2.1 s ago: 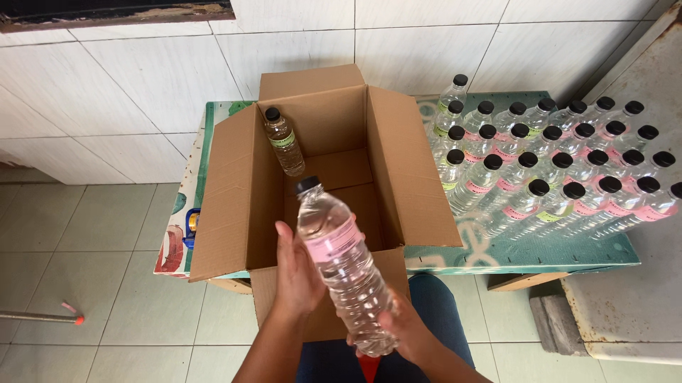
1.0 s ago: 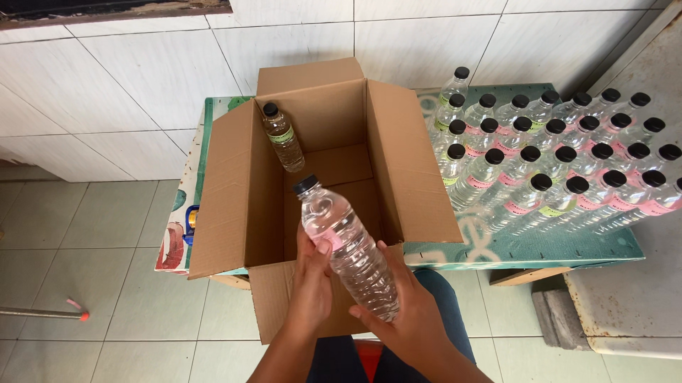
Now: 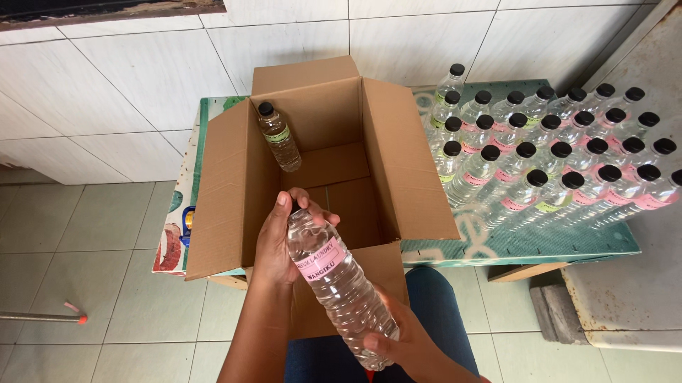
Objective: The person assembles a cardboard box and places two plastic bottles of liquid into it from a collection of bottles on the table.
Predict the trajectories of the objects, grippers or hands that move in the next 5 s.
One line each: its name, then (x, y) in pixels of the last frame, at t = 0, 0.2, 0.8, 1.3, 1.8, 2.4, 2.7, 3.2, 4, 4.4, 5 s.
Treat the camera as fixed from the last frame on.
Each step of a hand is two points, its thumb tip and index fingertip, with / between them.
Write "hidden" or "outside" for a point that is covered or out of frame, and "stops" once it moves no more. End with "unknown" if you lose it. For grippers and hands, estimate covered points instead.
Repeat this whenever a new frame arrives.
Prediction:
clear bottle with pink label and black cap: (337, 285) (340, 277) (338, 254) (325, 270) (331, 280) (360, 259) (355, 259) (333, 247) (307, 234) (316, 183) (333, 185)
left hand: (284, 194)/(304, 209) (284, 184)/(304, 193) (304, 189)/(318, 184) (254, 186)/(319, 159) (276, 199)/(313, 210) (326, 226)/(332, 191) (301, 223)/(347, 193) (318, 241)/(301, 200) (264, 182)/(296, 174) (287, 140)/(330, 153) (302, 161)/(323, 144)
right hand: (365, 332)/(351, 284) (385, 313)/(347, 304) (377, 319)/(336, 276) (354, 353)/(351, 269) (369, 321)/(349, 285) (398, 291)/(348, 306) (393, 292)/(347, 296) (342, 302)/(377, 242) (331, 331)/(326, 250) (312, 226)/(310, 184) (331, 258)/(364, 197)

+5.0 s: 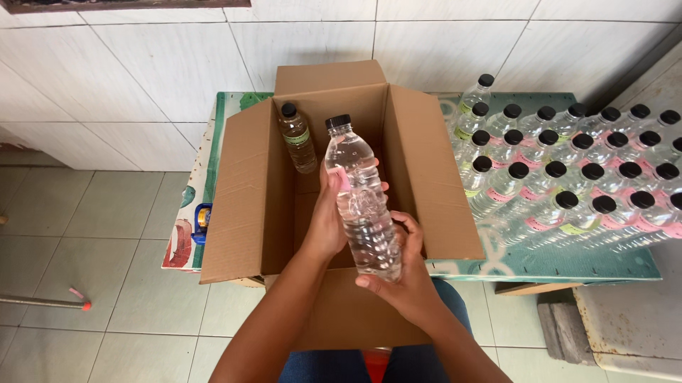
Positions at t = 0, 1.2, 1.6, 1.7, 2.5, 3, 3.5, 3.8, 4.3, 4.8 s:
clear bottle with pink label and black cap: (362, 200) (388, 350) (384, 330) (378, 322) (395, 323) (419, 301) (435, 280) (438, 253) (368, 231) (399, 229)
left hand: (332, 175)/(353, 155) (374, 291)/(359, 303) (354, 255)/(368, 265) (357, 258)/(364, 266) (343, 234)/(401, 258) (338, 210)/(391, 204) (347, 209)/(388, 194) (424, 295)/(417, 214) (395, 252)/(353, 192) (430, 249)/(391, 193)

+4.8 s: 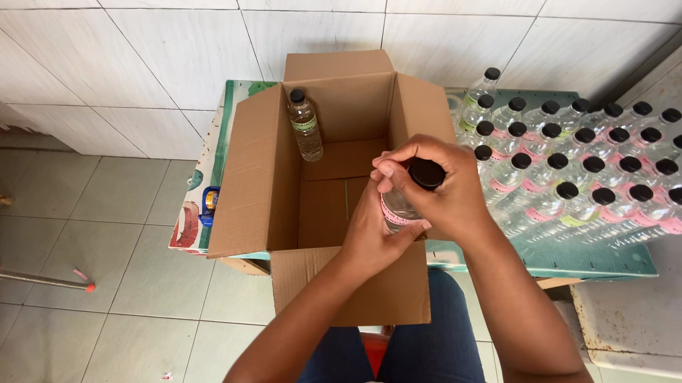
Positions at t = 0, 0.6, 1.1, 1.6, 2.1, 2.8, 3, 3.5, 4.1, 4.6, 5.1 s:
clear bottle with pink label and black cap: (405, 202) (415, 194) (398, 195) (385, 191) (384, 163) (337, 127) (336, 125) stops
left hand: (433, 224)/(398, 170) (389, 253)/(381, 197) (377, 262)/(392, 225) (378, 260)/(388, 228) (381, 239)/(329, 170) (336, 219)/(308, 201) (330, 217)/(306, 198) stops
right hand: (378, 171)/(379, 170) (446, 119)/(434, 123) (507, 115)/(437, 56) (416, 165)/(405, 105) (396, 100)/(383, 96) (331, 110)/(336, 94) (330, 114)/(332, 103) (328, 113)/(327, 98) (332, 110)/(334, 86) stops

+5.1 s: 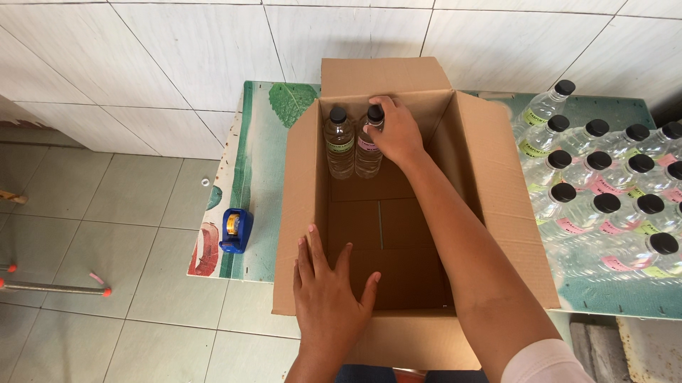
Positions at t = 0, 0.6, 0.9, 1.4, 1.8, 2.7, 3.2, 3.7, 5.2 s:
clear bottle with pink label and black cap: (370, 145) (364, 158) (364, 158) (364, 158) (368, 145) (369, 145) (366, 152) (374, 149) (374, 149)
open cardboard box: (392, 212) (392, 212) (392, 212) (392, 212) (392, 212) (392, 212) (392, 212) (392, 212) (399, 228)
left hand: (375, 272)/(347, 244) (375, 271)/(347, 244) (375, 271)/(347, 244) (375, 273)/(347, 244) (375, 272)/(348, 243) (375, 272)/(348, 243) (375, 272)/(347, 243) (371, 269)/(346, 245) (319, 261)/(328, 218)
right hand: (369, 127)/(372, 101) (345, 123)/(337, 104) (338, 122)/(334, 111) (340, 118)/(337, 100) (376, 119)/(367, 106) (367, 118)/(362, 93) (363, 119)/(338, 104) (348, 80)/(359, 106) (480, 287)/(490, 215)

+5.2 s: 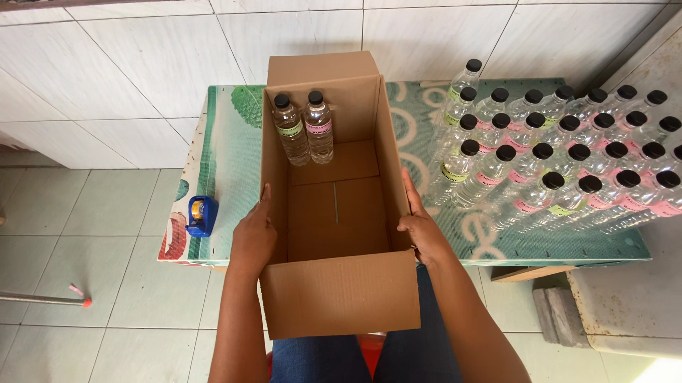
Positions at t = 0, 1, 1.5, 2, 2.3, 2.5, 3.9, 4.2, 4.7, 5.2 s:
open cardboard box: (331, 186) (334, 183) (336, 178) (338, 177) (333, 176) (331, 176) (327, 171) stops
left hand: (265, 222)/(271, 184) (272, 224)/(267, 187) (273, 221)/(266, 187) (256, 224)/(260, 186) (255, 231)/(257, 192) (252, 229)/(256, 191) (374, 256)/(368, 213) (415, 272)/(415, 227) (422, 274)/(418, 236) (469, 244)/(472, 211)
right hand: (402, 229)/(406, 168) (410, 207)/(413, 180) (463, 230)/(449, 211) (441, 232)/(429, 211) (423, 227)/(405, 205) (412, 231)/(400, 204) (442, 221)/(441, 194) (538, 208)/(522, 194) (566, 171)/(569, 150) (537, 189)/(534, 174)

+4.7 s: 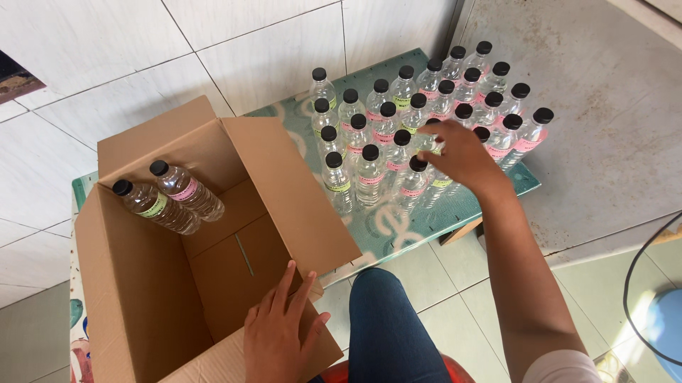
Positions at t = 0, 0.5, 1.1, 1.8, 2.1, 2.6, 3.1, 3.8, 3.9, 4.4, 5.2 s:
clear bottle with pink label and black cap: (411, 190) (407, 193) (353, 211) (360, 217) stops
clear bottle with green label and black cap: (440, 182) (440, 182) (440, 182) (440, 183) (435, 191) (389, 206) stops
clear bottle with green label and black cap: (425, 146) (425, 146) (425, 146) (425, 146) (425, 146) (425, 146) (425, 146) (426, 164) (425, 167) (439, 196) (494, 181)
left hand: (327, 312)/(312, 273) (345, 274)/(338, 239) (357, 211)/(344, 183) (363, 209)/(349, 192) stops
right hand: (421, 154)/(418, 133) (408, 177)/(402, 163) (351, 203)/(351, 180) (453, 164)/(448, 144) (444, 172)/(440, 153) (396, 190)/(389, 170) (410, 166)/(403, 147) (434, 148)/(430, 130) (436, 149)/(431, 134) (455, 178)/(449, 162) (522, 166)/(508, 153)

